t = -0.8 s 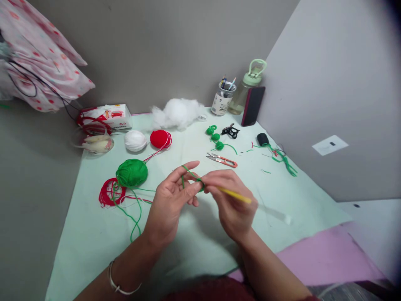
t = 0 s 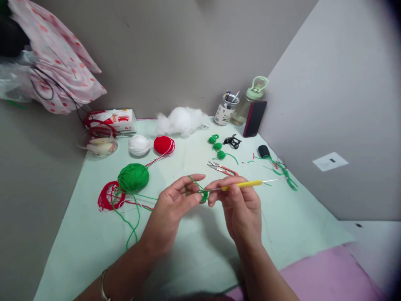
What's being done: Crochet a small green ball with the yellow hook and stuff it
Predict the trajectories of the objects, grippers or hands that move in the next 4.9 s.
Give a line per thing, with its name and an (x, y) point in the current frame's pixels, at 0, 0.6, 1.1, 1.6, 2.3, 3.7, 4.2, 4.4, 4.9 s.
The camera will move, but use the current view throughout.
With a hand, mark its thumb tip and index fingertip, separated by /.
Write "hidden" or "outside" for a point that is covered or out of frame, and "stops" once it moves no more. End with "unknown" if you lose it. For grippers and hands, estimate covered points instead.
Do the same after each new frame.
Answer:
yellow crochet hook: (242, 185) (217, 232) (242, 199) (239, 194) (248, 203) (238, 195) (242, 184) (246, 190) (248, 196)
right hand: (233, 183)/(220, 186) (203, 205)/(193, 199) (216, 194)/(206, 191) (221, 189)/(214, 188) (228, 197)/(216, 191) (217, 190)/(212, 186) (233, 182)/(221, 186) (233, 189)/(220, 187) (233, 193)/(221, 189)

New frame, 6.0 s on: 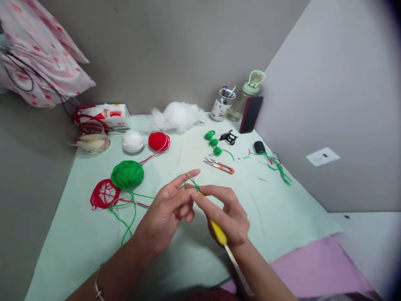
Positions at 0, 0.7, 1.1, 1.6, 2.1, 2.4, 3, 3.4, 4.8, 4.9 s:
yellow crochet hook: (217, 230) (237, 189) (234, 192) (235, 182) (238, 194) (216, 229) (234, 193) (234, 196) (216, 228) (241, 200)
left hand: (200, 185)/(200, 171) (202, 187)/(198, 167) (200, 189)/(197, 167) (201, 191)/(204, 174) (203, 192)/(200, 176) (202, 187)/(199, 171) (206, 189)/(199, 168) (201, 189)/(192, 164) (202, 188)/(200, 170) (200, 187)/(202, 174)
right hand: (201, 202)/(192, 197) (218, 186)/(210, 184) (214, 190)/(207, 186) (224, 180)/(213, 183) (217, 188)/(208, 188) (200, 199)/(192, 195) (212, 188)/(204, 186) (211, 189)/(202, 188) (204, 195)/(195, 196) (215, 190)/(207, 188)

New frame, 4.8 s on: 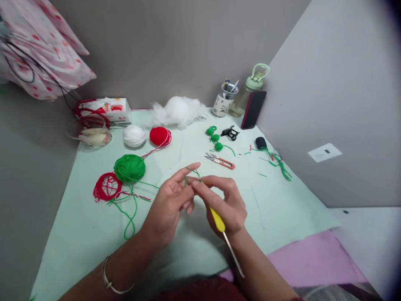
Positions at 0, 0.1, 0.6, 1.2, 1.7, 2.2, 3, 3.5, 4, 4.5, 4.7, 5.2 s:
yellow crochet hook: (217, 218) (242, 191) (238, 174) (248, 189) (232, 227) (242, 204) (239, 197) (233, 181) (242, 176) (215, 223) (249, 182) (238, 199)
right hand: (205, 187)/(196, 187) (216, 182)/(208, 180) (225, 172)/(216, 175) (226, 185)/(213, 184) (205, 195)/(195, 191) (213, 191)/(205, 184) (214, 185)/(206, 180) (214, 178)/(207, 175) (231, 174)/(218, 179) (201, 195)/(192, 190) (232, 178)/(219, 178) (214, 186)/(207, 181)

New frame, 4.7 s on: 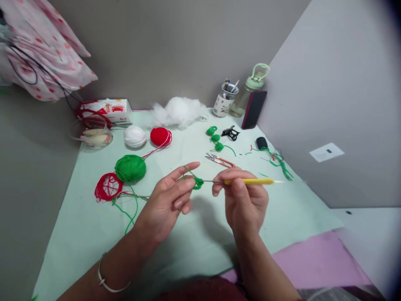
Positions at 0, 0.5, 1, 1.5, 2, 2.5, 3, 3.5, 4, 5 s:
yellow crochet hook: (248, 181) (238, 198) (227, 185) (224, 183) (226, 178) (211, 182) (211, 184) (202, 189) stops
small green crochet piece: (197, 183) (195, 183) (199, 180) (198, 178) (204, 175) (191, 177) (192, 180) (188, 184) (188, 180) (188, 176)
left hand: (200, 179)/(199, 165) (202, 178)/(202, 166) (201, 182)/(195, 165) (197, 181)/(197, 186) (197, 183)/(195, 192) (189, 173)/(186, 178) (187, 173)/(184, 182) (186, 176)/(184, 189) (180, 170)/(178, 180) (188, 178)/(184, 179)
right hand: (231, 178)/(218, 177) (214, 186)/(207, 180) (204, 181)/(201, 177) (201, 177)/(203, 175) (200, 177)/(210, 176) (193, 180)/(194, 179) (194, 185)/(196, 182) (187, 192)/(191, 189) (191, 185)/(193, 185) (189, 179)/(193, 182)

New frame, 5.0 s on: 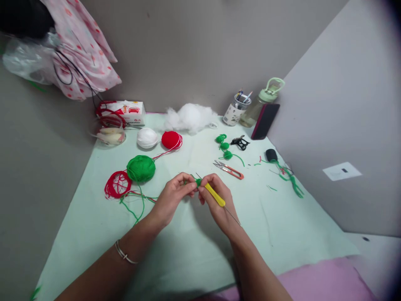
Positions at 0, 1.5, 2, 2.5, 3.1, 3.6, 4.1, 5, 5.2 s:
yellow crochet hook: (214, 195) (214, 200) (212, 197) (218, 197) (214, 187) (191, 191) (185, 185) stops
small green crochet piece: (199, 182) (199, 191) (197, 188) (202, 190) (206, 180) (200, 183) (195, 185) (191, 186) (191, 187)
left hand: (199, 184)/(195, 185) (198, 190)/(185, 198) (197, 191)/(191, 199) (200, 191)/(191, 201) (194, 184)/(192, 174) (201, 186)/(195, 189) (197, 178)/(191, 186) (194, 177)/(191, 170) (194, 178)/(192, 171)
right hand: (200, 185)/(203, 189) (201, 196)/(204, 194) (198, 191)/(201, 189) (205, 193)/(209, 189) (207, 186)/(206, 182) (200, 191)/(189, 180) (203, 184)/(201, 180) (195, 190)/(192, 187) (196, 189)/(192, 191)

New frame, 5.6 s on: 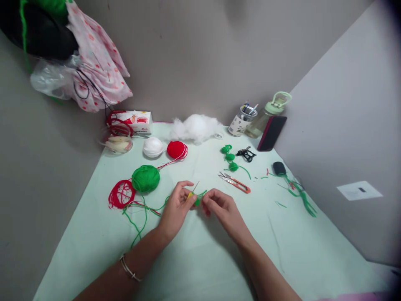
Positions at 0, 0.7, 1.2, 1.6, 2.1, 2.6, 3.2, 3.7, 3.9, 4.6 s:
left hand: (199, 193)/(194, 186) (199, 194)/(199, 201) (199, 199)/(196, 199) (202, 202)/(199, 202) (205, 200)/(202, 199) (204, 196)/(198, 197) stops
right hand: (202, 197)/(204, 204) (200, 203)/(193, 204) (203, 203)/(195, 203) (204, 199)/(202, 202) (203, 198)/(203, 199) (201, 202)/(202, 199) (203, 198)/(201, 199) (205, 200)/(202, 199) (204, 200)/(199, 202) (205, 201)/(206, 201)

